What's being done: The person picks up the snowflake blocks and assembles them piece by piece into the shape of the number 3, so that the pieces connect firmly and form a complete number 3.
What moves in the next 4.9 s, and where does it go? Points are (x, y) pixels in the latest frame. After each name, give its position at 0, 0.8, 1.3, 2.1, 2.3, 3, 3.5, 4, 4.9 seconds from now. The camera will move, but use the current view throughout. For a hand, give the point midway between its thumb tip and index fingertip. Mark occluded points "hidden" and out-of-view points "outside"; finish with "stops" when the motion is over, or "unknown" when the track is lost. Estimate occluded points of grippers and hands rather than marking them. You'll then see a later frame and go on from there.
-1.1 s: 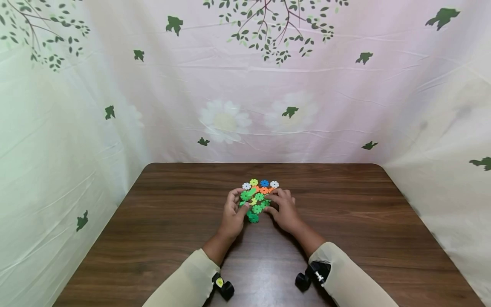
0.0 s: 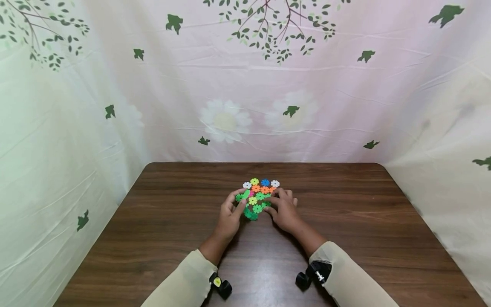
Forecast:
green snowflake block: (263, 205) (268, 205) (268, 198) (265, 195) (265, 194) (264, 196) (261, 195) hidden hidden
left hand: (249, 195) (250, 197) (253, 198) (258, 202) (259, 202) (260, 203) (257, 200) (250, 196) (247, 195)

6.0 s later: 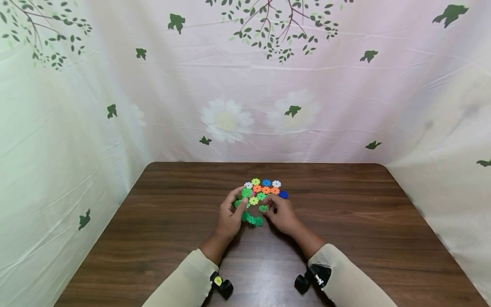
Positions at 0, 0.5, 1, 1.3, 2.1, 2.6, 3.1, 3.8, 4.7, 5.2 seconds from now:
curved chain of green snowflake blocks: (242, 204) (246, 206) (247, 208) (249, 209) (251, 211) (251, 211) (244, 207) (239, 205) stops
green snowflake block: (263, 208) (269, 197) (267, 196) (267, 196) (266, 199) (266, 200) hidden hidden hidden hidden
left hand: (250, 194) (253, 195) (257, 198) (259, 200) (261, 204) (261, 202) (250, 197) stops
right hand: (266, 210) (270, 200) (269, 200) (269, 199) (273, 198) (271, 197) (267, 198) (268, 200) stops

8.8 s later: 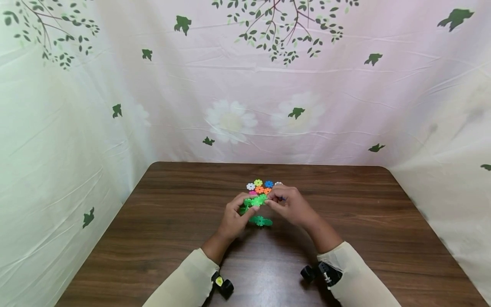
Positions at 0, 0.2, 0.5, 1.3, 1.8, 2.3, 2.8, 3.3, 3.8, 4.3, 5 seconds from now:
curved chain of green snowflake blocks: (245, 208) (244, 208) (241, 204) (239, 202) stops
left hand: (262, 204) (259, 201) (254, 197) (248, 195) (248, 194) stops
right hand: (269, 205) (268, 203) (268, 202) (267, 198) (266, 199) (266, 199) (268, 202) (268, 203) (270, 200) (267, 194) (260, 196)

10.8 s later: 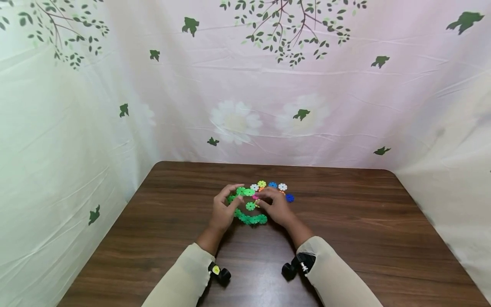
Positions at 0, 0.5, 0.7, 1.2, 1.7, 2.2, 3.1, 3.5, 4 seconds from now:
green snowflake block: (250, 206) (250, 206) (250, 206) (251, 206) (254, 204) (264, 200) (264, 194) stops
left hand: (245, 191) (242, 192) (242, 192) (242, 192) (247, 192) (250, 195) (254, 197) (255, 198) (256, 200)
right hand: (258, 200) (256, 205) (254, 207) (254, 208) (258, 206) (268, 204) (270, 198) stops

